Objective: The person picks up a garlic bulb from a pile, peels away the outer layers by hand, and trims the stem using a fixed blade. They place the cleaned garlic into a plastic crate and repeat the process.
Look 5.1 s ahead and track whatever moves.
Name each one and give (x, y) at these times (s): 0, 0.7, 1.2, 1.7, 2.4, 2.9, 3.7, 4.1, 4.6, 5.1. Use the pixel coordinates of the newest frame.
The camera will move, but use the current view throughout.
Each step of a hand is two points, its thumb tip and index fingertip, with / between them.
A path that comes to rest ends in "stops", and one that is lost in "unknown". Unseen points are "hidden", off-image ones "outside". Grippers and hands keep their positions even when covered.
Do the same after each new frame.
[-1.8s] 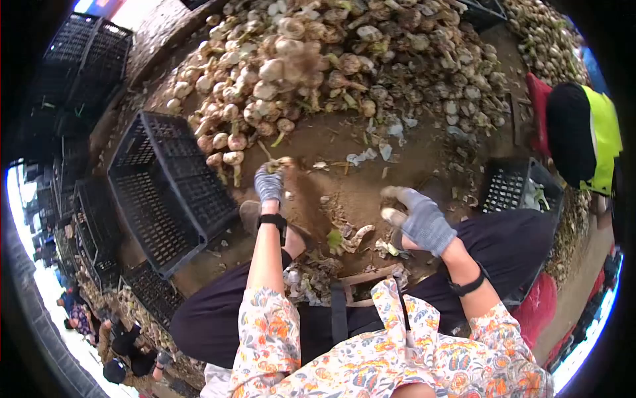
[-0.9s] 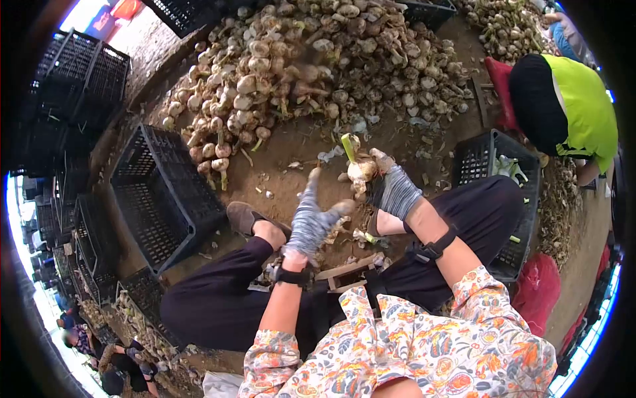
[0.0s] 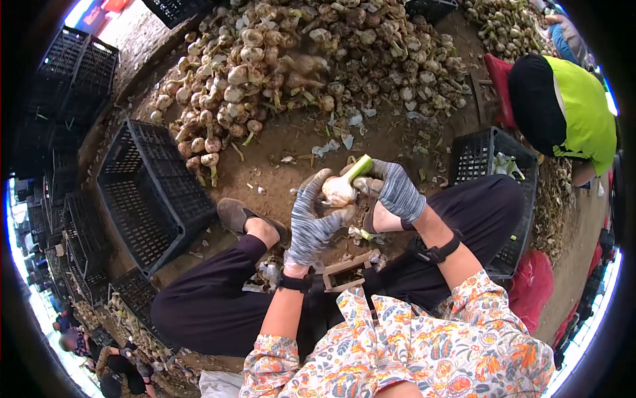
garlic bulb with green stem: (340, 190) (327, 188) (319, 196) (333, 195) (309, 180) (217, 194) hidden hidden hidden hidden
garlic bulb with pale stem: hidden hidden hidden hidden hidden hidden (297, 155) (321, 173) (317, 175) (325, 186)
left hand: (351, 211)/(327, 173) (305, 184)/(315, 170) (306, 173)/(322, 188) (322, 195)/(317, 183) (291, 184)/(297, 177) (198, 195)/(209, 183) (296, 173)/(282, 148) (329, 192)/(307, 162) (306, 181)/(308, 167) (315, 180)/(312, 166)
right hand: (357, 178)/(349, 173) (347, 191)/(343, 182) (337, 206)/(333, 192) (371, 167)/(357, 168) (334, 202)/(339, 172) (332, 146)/(339, 140) (303, 140)/(302, 136) (328, 161)/(322, 153) (335, 174)/(332, 167) (339, 185)/(338, 165)

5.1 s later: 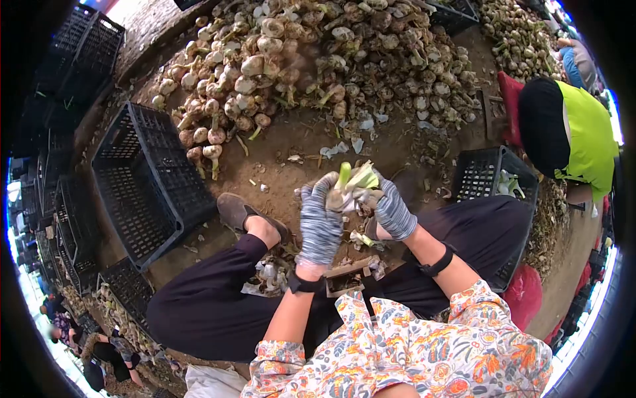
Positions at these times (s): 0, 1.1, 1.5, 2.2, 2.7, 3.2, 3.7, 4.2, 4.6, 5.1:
garlic bulb with pale stem: (343, 194) (328, 198) (324, 187) (324, 181) (483, 153) hidden hidden hidden hidden hidden
small garlic bulb with green stem: (262, 120) (262, 120) (262, 120) (262, 120) (262, 120) (262, 120) (328, 171) (311, 184) (327, 193) (345, 196)
left hand: (336, 188)/(332, 173) (307, 190)/(314, 175) (310, 191)/(319, 181) (319, 190)/(327, 180) (317, 162)/(308, 157) (268, 139)/(257, 132) (364, 185)/(362, 178) (377, 219)/(362, 182) (381, 222)/(362, 184) (379, 224)/(357, 182)
right hand: (356, 195)/(357, 173) (353, 202)/(349, 203) (344, 193)/(345, 180) (367, 182)/(365, 165) (472, 152)/(480, 146) (427, 151)/(430, 141) (371, 195)/(366, 168) (363, 186)/(361, 190) (370, 195)/(362, 179) (387, 199)/(371, 186)

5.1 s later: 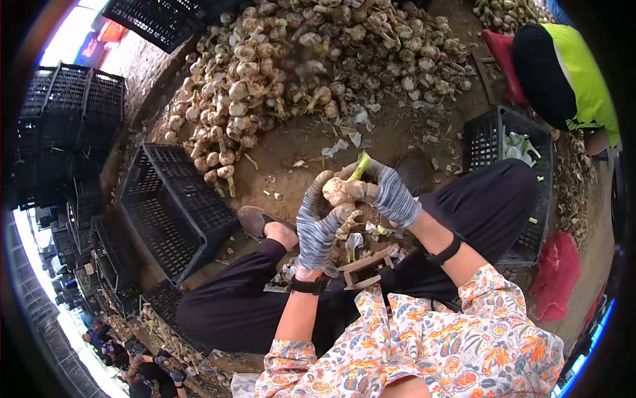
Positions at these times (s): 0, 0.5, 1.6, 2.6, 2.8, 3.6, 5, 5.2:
small garlic bulb with green stem: (338, 190) (339, 196) (327, 195) (331, 183) (334, 189) (315, 185) (454, 107) hidden
garlic bulb with thick stem: (226, 171) (226, 171) (226, 171) (226, 171) (226, 171) (226, 171) (229, 170) (254, 155)
left hand: (349, 209)/(330, 174) (321, 196)/(335, 178) (324, 188)/(324, 182) (317, 186)/(313, 176) (315, 189)/(315, 179) (307, 193)/(313, 185) (240, 170)/(224, 166) (255, 151)/(249, 155)
right hand: (356, 184)/(344, 175) (352, 199)/(348, 187) (348, 201)/(350, 188) (346, 200)/(340, 187) (371, 170)/(356, 170) (350, 182)/(346, 175) (456, 108)/(459, 99) (355, 159)/(351, 155)

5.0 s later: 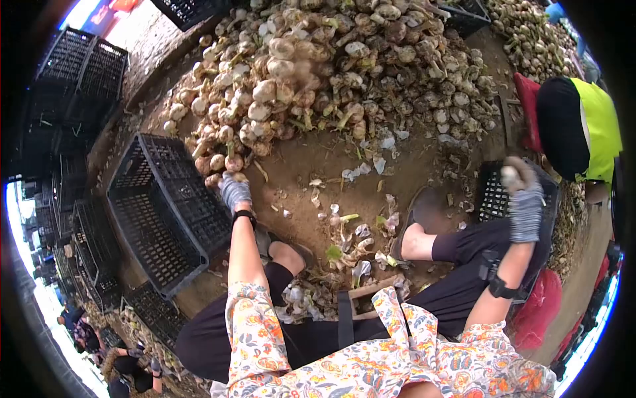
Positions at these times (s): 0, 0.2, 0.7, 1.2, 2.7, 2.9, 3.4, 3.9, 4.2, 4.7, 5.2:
garlic bulb with thick stem: (237, 178) (271, 169) (405, 227) (377, 238) (381, 225) (383, 239) (351, 212) (292, 223) (150, 237) (174, 238) (174, 238)
garlic bulb with green stem: hidden hidden hidden hidden hidden hidden hidden hidden hidden (347, 176) (366, 219)
left hand: (250, 181)/(231, 173) (274, 166)/(266, 168) (408, 245)/(383, 204) (345, 204)/(375, 230) (384, 229)/(371, 210) (372, 238)/(367, 221) (333, 219)/(344, 208) (272, 218)/(285, 209) (159, 257)/(172, 226) (356, 208)/(323, 176) (381, 246)/(354, 198)
right hand: (508, 173)/(510, 163) (403, 206)/(397, 199) (414, 212)/(409, 192) (404, 236)/(396, 218) (395, 242)/(399, 214) (426, 215)/(410, 207) (433, 241)/(410, 227) (363, 192)/(359, 188) (366, 120)/(364, 110) (356, 163)/(363, 157) (384, 211)/(379, 193)

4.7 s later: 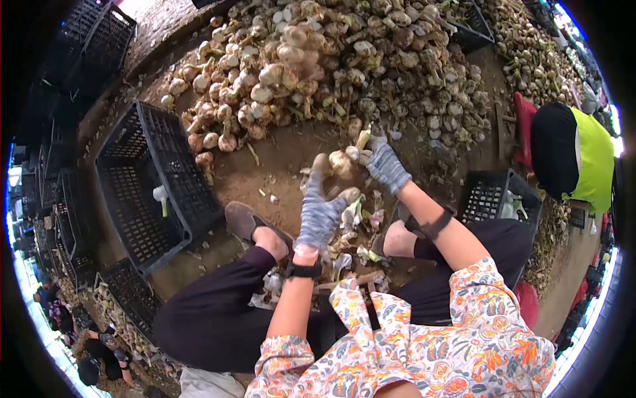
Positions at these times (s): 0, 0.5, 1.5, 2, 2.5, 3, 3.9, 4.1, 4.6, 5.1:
garlic bulb with green stem: (342, 163) (353, 190) (343, 194) (339, 206) (343, 201) (344, 199) (338, 196) (334, 198) (346, 202) (320, 200)
left hand: (351, 191)/(321, 158) (376, 225)/(353, 178) (347, 196)/(342, 180) (339, 191)/(338, 193) (329, 199)/(348, 194) (359, 213)/(343, 189) (328, 197)/(343, 186) (319, 197)/(331, 185) (339, 204)/(347, 193) (305, 197)/(315, 185)
right hand: (352, 151)/(359, 147) (380, 192)/(375, 178) (367, 209)/(360, 193) (361, 226)/(360, 203) (420, 173)/(406, 165) (373, 201)/(372, 190) (407, 189)/(390, 183) (384, 187)/(380, 183) (372, 196)/(369, 190) (366, 190)/(362, 189)

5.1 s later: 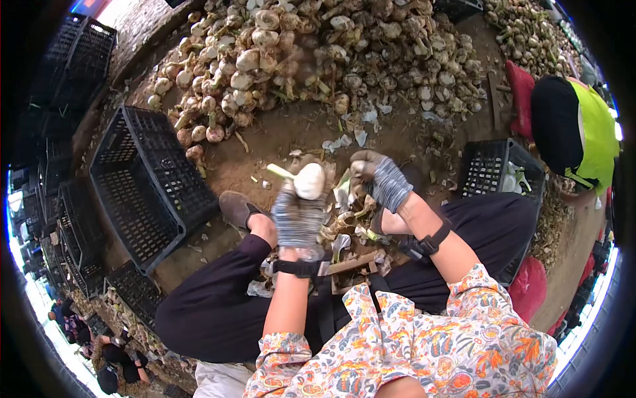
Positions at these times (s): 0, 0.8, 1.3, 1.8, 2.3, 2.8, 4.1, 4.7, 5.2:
garlic bulb with green stem: (309, 181) (157, 216) stops
garlic bulb with long stem: hidden (334, 131) (323, 164) (327, 192) (327, 187) (338, 182) (283, 182) (130, 185) (130, 185)
large brownish garlic bulb: hidden hidden hidden hidden hidden hidden hidden (241, 59) (293, 159)
left hand: (286, 179)/(296, 166) (291, 164)/(280, 149) (334, 184)/(309, 151) (297, 171)/(301, 177) (302, 174)/(329, 176) (328, 194)/(328, 173) (259, 183)/(269, 174) (217, 162)/(227, 149) (304, 174)/(280, 144)
right hand: (352, 167)/(348, 166) (337, 124)/(341, 115) (338, 160)/(335, 148) (345, 208)/(340, 201) (371, 184)/(350, 174) (376, 159)/(359, 161) (323, 157)/(325, 150) (253, 59)/(239, 54) (311, 151)/(314, 135)

